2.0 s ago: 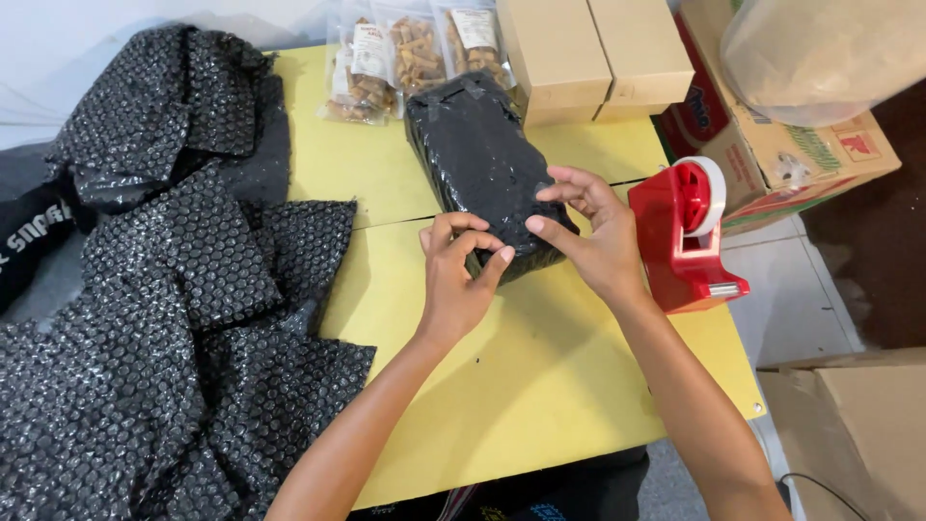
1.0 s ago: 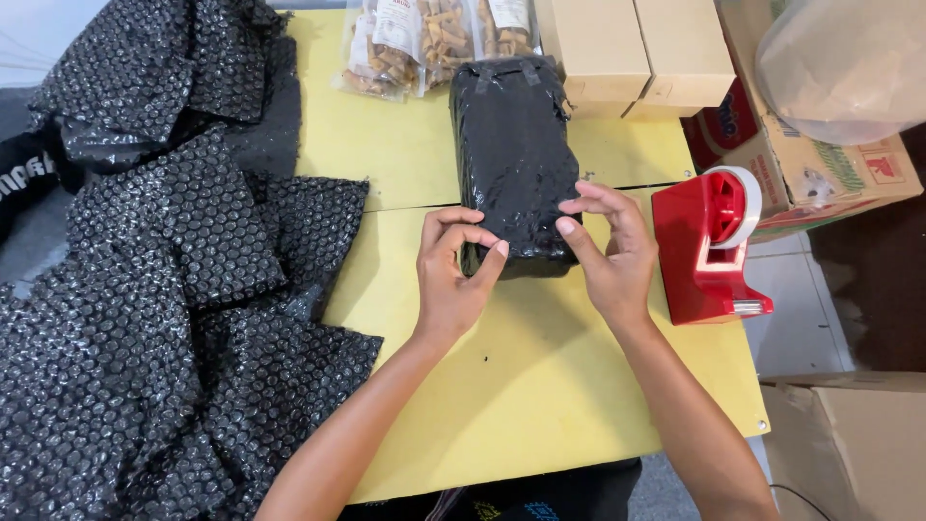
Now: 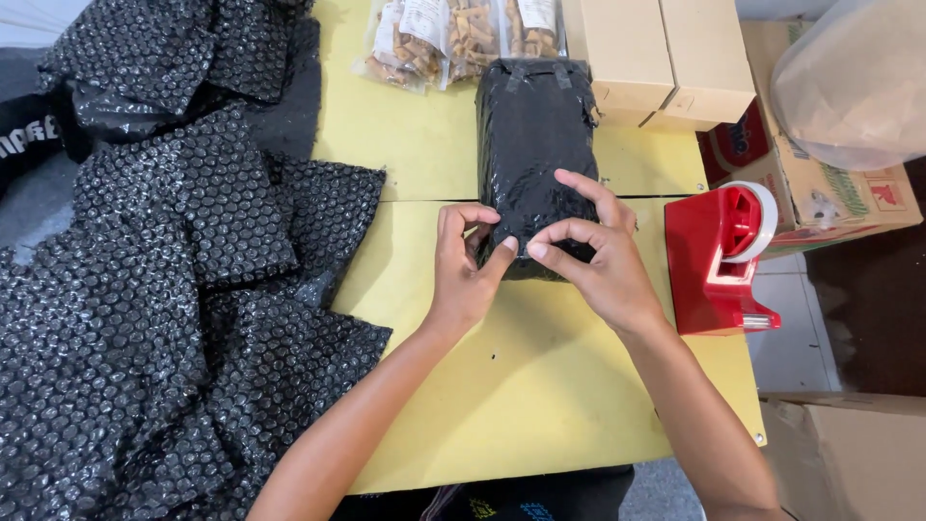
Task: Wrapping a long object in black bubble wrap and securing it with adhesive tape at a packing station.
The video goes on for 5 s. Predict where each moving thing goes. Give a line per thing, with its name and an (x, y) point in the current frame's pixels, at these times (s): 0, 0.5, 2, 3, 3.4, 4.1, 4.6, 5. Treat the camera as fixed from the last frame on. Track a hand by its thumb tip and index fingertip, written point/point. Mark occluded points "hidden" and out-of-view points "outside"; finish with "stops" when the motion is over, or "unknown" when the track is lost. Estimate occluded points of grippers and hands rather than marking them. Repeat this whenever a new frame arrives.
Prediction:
black bubble-wrapped package: (537, 164) (537, 164) (550, 165) (557, 168) (558, 170) (523, 196) (515, 200) (516, 199)
left hand: (511, 239)/(491, 222) (509, 238)/(491, 226) (514, 241)/(534, 237) (458, 216)/(475, 180) (533, 201)/(491, 170) (510, 260)/(539, 191) (504, 264)/(552, 198) (482, 249)/(380, 156)
right hand: (528, 245)/(530, 240) (521, 241)/(527, 230) (590, 243)/(597, 193) (624, 194)/(622, 195) (581, 217)/(606, 171) (650, 198)/(662, 163) (589, 249)/(602, 184) (592, 252)/(634, 167)

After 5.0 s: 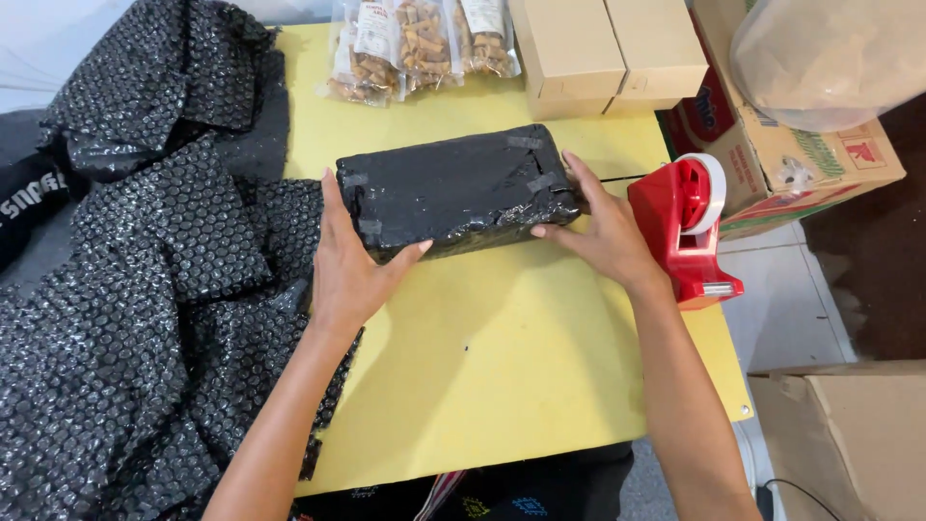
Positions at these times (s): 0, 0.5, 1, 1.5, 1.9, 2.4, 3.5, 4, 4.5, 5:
black bubble-wrapped package: (456, 191) (485, 207) (469, 192) (467, 191) (458, 200) (465, 199) (475, 197) (472, 193) (474, 223) (485, 205)
left hand: (427, 241)/(319, 164) (408, 197)/(352, 171) (490, 246)/(456, 183) (459, 230)/(422, 193) (579, 201)/(576, 154) (569, 236)/(594, 193) (464, 224)/(468, 146) (370, 194)/(399, 154) (398, 299)/(445, 164) (509, 225)/(478, 138)
right hand: (540, 235)/(569, 149) (602, 172)/(605, 171) (475, 248)/(488, 186) (520, 215)/(567, 157) (595, 183)/(590, 166) (621, 183)/(596, 128) (537, 217)/(596, 132) (560, 179)/(605, 144) (505, 219)/(557, 155) (533, 193)/(529, 169)

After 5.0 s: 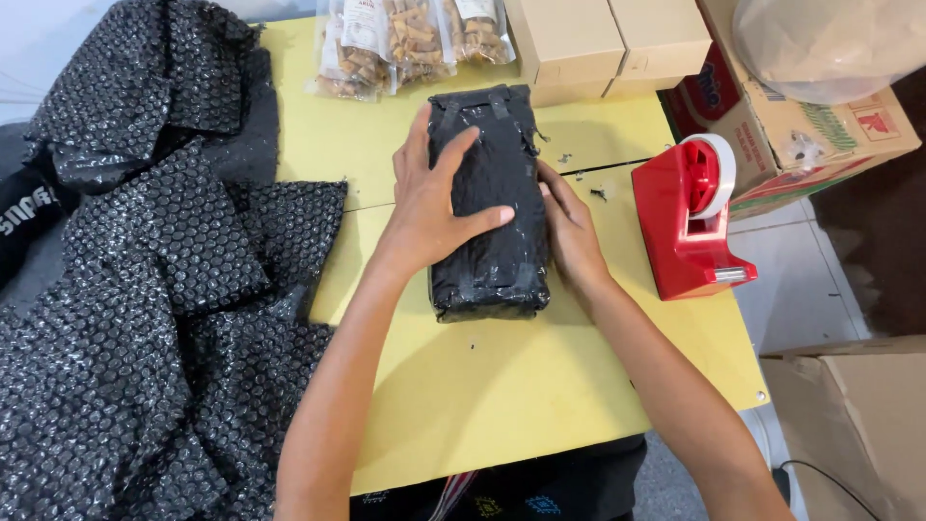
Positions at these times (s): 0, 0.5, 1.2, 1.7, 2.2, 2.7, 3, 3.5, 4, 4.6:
black bubble-wrapped package: (488, 200) (493, 202) (489, 202) (490, 198) (491, 197) (486, 202) (488, 202) (489, 176) (500, 122) outside
left hand: (513, 220)/(477, 130) (483, 184)/(431, 131) (489, 316)/(497, 182) (474, 319)/(481, 177) (458, 213)/(429, 175) (461, 224)/(424, 192) (488, 237)/(427, 191) (497, 232)/(424, 175) (476, 196)/(443, 151) outside
right hand: (537, 185)/(531, 160) (541, 197)/(541, 162) (526, 321)/(498, 202) (519, 320)/(481, 213) (537, 221)/(531, 146) (514, 224)/(526, 153) (518, 220)/(525, 154) (561, 208)/(549, 140) (546, 254)/(578, 128) (610, 48)/outside

